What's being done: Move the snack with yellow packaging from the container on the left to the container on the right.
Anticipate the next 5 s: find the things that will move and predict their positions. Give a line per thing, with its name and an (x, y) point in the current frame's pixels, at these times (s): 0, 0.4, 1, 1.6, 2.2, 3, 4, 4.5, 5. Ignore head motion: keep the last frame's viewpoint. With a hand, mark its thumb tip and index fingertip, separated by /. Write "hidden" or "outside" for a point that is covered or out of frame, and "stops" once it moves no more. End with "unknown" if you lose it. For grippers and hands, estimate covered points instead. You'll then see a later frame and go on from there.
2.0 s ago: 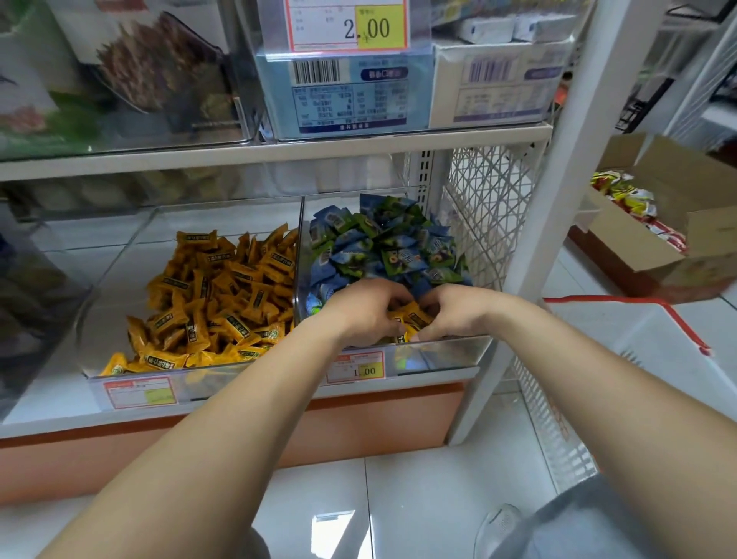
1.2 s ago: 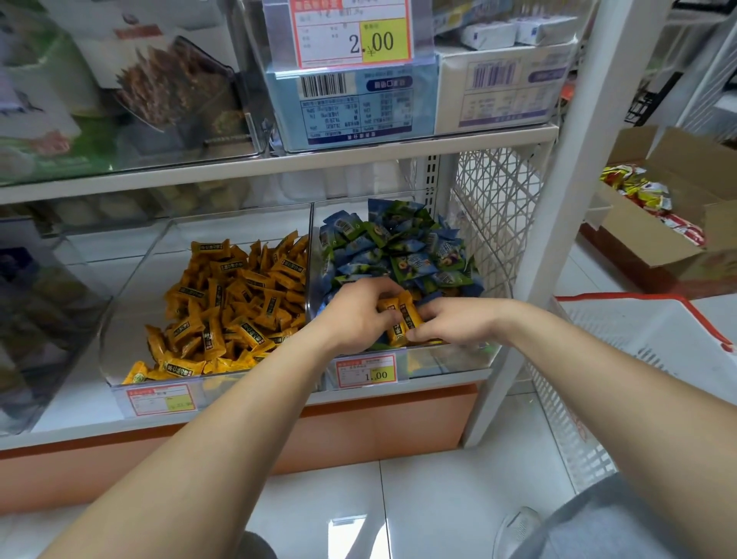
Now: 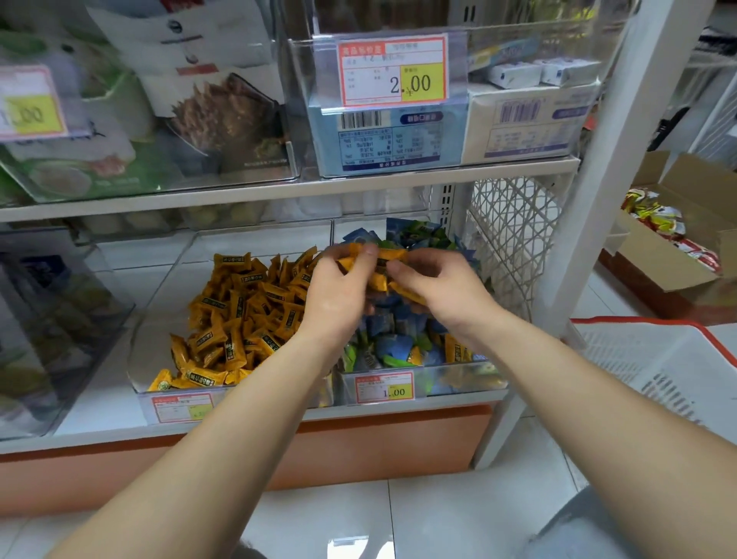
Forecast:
bunch of yellow snack packets: (380, 269) (268, 276) hidden hidden hidden hidden hidden hidden hidden
bunch of yellow snack packets: hidden hidden (451, 346) (434, 352) (423, 356) (444, 285) (472, 302) (448, 320) (450, 328)
left hand: (371, 244)/(374, 255) (266, 264)/(252, 257) (413, 321)/(415, 310) (420, 353)/(426, 336) (412, 358)/(419, 348) (419, 273)/(420, 272) (430, 343)/(423, 300) (447, 342)/(428, 314) (438, 344)/(437, 319)
right hand: (388, 261)/(385, 270) (293, 284)/(289, 268) (445, 304)/(446, 308) (449, 357)/(453, 348) (438, 358)/(441, 362) (441, 272)/(424, 267) (462, 294)/(453, 285) (457, 312)/(453, 316) (455, 323)/(457, 329)

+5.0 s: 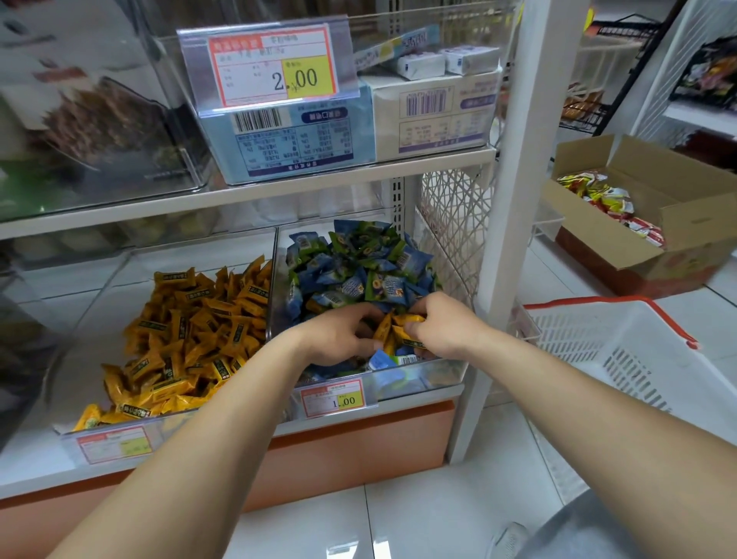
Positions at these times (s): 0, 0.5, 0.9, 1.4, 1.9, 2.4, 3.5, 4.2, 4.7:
bunch of yellow snack packets: (396, 330) (394, 322) (365, 284) (203, 275) hidden hidden hidden hidden hidden
yellow snack packet: hidden hidden hidden hidden hidden hidden (323, 314) (265, 301) hidden
yellow snack packet: hidden hidden hidden hidden hidden hidden (361, 278) (269, 277) hidden
left hand: (386, 346)/(387, 320) (391, 325)/(383, 313) (355, 278)/(349, 267) (207, 288)/(198, 271) (270, 300)/(276, 289) (352, 328)/(346, 316) (313, 288)/(325, 281) (248, 271)/(240, 251) (288, 321)/(269, 288)
right hand: (403, 323)/(407, 329) (402, 312)/(393, 317) (380, 265)/(372, 258) (214, 273)/(211, 252) (327, 276)/(321, 269) (373, 294)/(371, 286) (362, 290)/(355, 267) (318, 266)/(300, 252) (316, 306)/(318, 295)

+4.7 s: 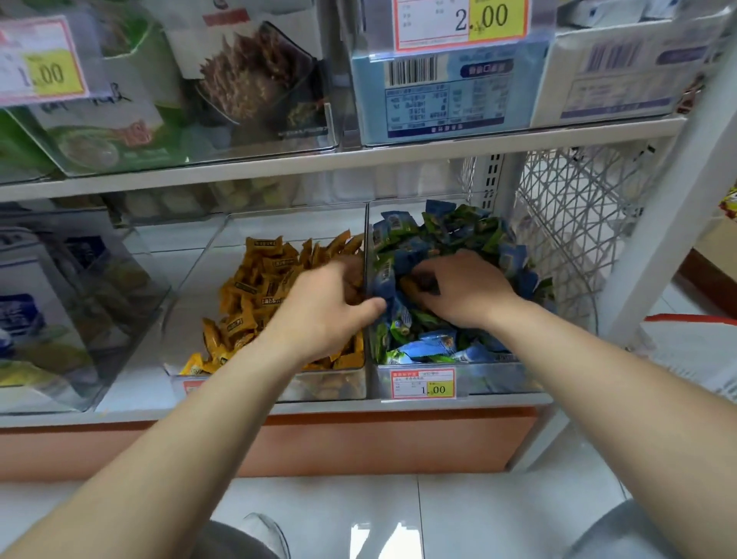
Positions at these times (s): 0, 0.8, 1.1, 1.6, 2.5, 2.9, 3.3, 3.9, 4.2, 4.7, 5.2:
yellow snack packet: (410, 287) (418, 267) (423, 284) (422, 283) (428, 266) hidden hidden hidden hidden hidden hidden
yellow snack packet: hidden (498, 320) (499, 321) (500, 322) (427, 246) hidden hidden hidden hidden hidden hidden
yellow snack packet: hidden (477, 281) (477, 281) (477, 281) hidden hidden (467, 285) (448, 272) (427, 275) (434, 250) hidden
yellow snack packet: hidden hidden hidden hidden hidden hidden hidden hidden hidden (452, 265) (432, 299)
left hand: (385, 298)/(365, 262) (424, 270)/(422, 251) (432, 287)/(432, 271) (427, 282)/(430, 269) (457, 261)/(438, 234) (339, 278)/(317, 246) (419, 288)/(420, 273) (452, 272)/(447, 251) (431, 277)/(424, 262) (418, 242)/(432, 234) (450, 308)/(445, 283)
right hand: (408, 286)/(408, 276) (486, 285)/(480, 281) (494, 327)/(480, 311) (510, 310)/(499, 314) (449, 237)/(447, 235) (469, 278)/(459, 269) (465, 294)/(462, 284) (486, 253)/(481, 246) (493, 295)/(473, 293) (476, 253)/(479, 237) (514, 365)/(513, 346)

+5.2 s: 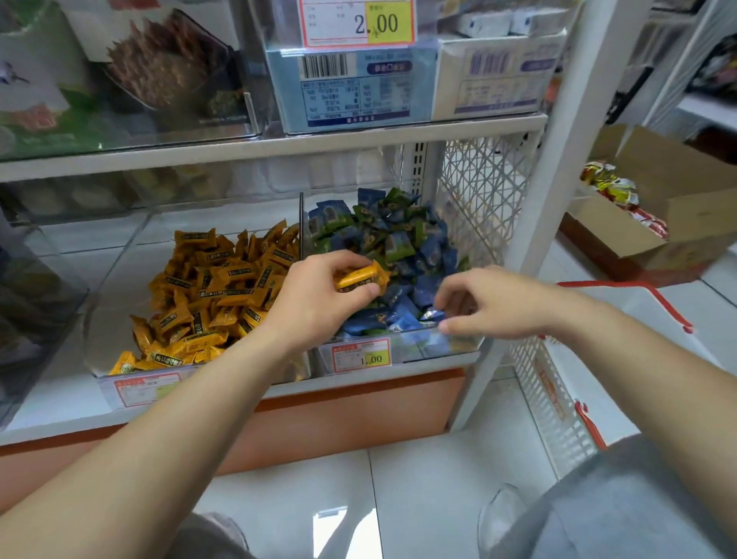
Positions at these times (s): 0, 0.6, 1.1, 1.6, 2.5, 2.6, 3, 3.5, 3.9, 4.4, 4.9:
yellow snack packet: (363, 277) (363, 295) (360, 295) (368, 267) hidden hidden hidden hidden hidden hidden hidden
left hand: (379, 283)/(374, 261) (382, 301)/(378, 284) (380, 300)/(375, 284) (369, 268)/(368, 250) (263, 272)/(227, 238) (286, 265)/(256, 236) (321, 295)/(316, 264) (314, 293)/(314, 260) (315, 294)/(313, 263) (315, 295)/(309, 262) (316, 295)/(304, 259)
right hand: (436, 328)/(436, 313) (458, 360)/(440, 326) (443, 351)/(425, 316) (428, 283)/(424, 274) (347, 322)/(336, 296) (341, 330)/(331, 293) (321, 340)/(326, 295) (319, 324)/(317, 308) (372, 248)/(372, 232) (374, 304)/(375, 299) (385, 317)/(368, 304)

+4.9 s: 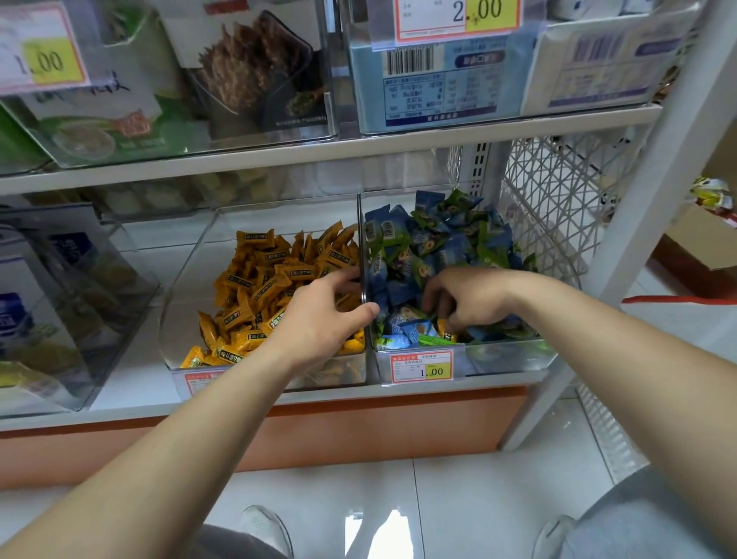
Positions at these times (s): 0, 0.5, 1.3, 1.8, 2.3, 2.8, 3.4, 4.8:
yellow snack packet: (446, 330) (397, 261) hidden hidden hidden hidden hidden hidden
yellow snack packet: hidden (449, 318) (422, 281) hidden hidden hidden hidden hidden
handful of blue-green snack packets: hidden hidden hidden hidden (401, 330) (423, 271) hidden hidden
yellow snack packet: hidden hidden hidden hidden hidden (432, 330) hidden (386, 263)
left hand: (376, 301)/(364, 263) (410, 267)/(409, 242) (379, 286)/(362, 255) (345, 270)/(328, 257) (381, 302)/(358, 275) (381, 301)/(359, 275) (379, 304)/(357, 279) (393, 265)/(384, 243)
right hand: (445, 327)/(426, 312) (412, 257)/(412, 242) (428, 263)/(424, 261) (403, 318)/(396, 308) (403, 339)/(387, 318) (421, 258)/(424, 242) (421, 327)/(402, 315) (407, 256)/(402, 246)

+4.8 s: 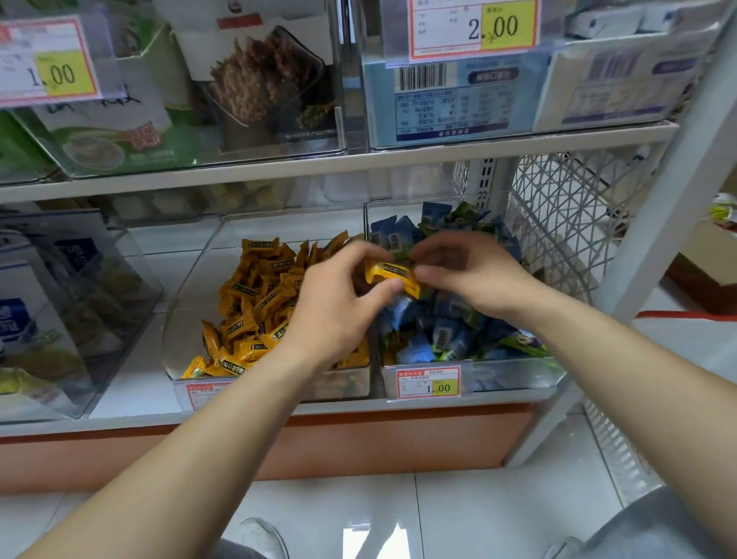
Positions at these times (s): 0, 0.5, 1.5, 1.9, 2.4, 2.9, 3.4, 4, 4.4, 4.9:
blue-green snack packet: (402, 309) (351, 323) (351, 323) (351, 323) (351, 323) (351, 323) (351, 323) (351, 323) (351, 323) hidden
bunch of yellow snack packets: hidden (391, 351) (400, 351) (399, 348) (401, 349) (397, 350) (417, 292) (411, 258) hidden hidden
left hand: (400, 279)/(392, 256) (358, 297)/(348, 279) (383, 307)/(368, 262) (383, 308)/(366, 259) (384, 310)/(367, 260) (385, 311)/(366, 260) (411, 296)/(384, 240) (423, 267)/(409, 228) (336, 282)/(318, 249) (380, 322)/(369, 298)
right hand: (414, 270)/(409, 259) (414, 360)/(402, 338) (409, 348)/(387, 328) (412, 366)/(388, 309) (407, 367)/(383, 329) (394, 354)/(388, 338) (414, 272)/(416, 260) (427, 233)/(421, 252) (430, 265)/(419, 252) (385, 355)/(380, 347)

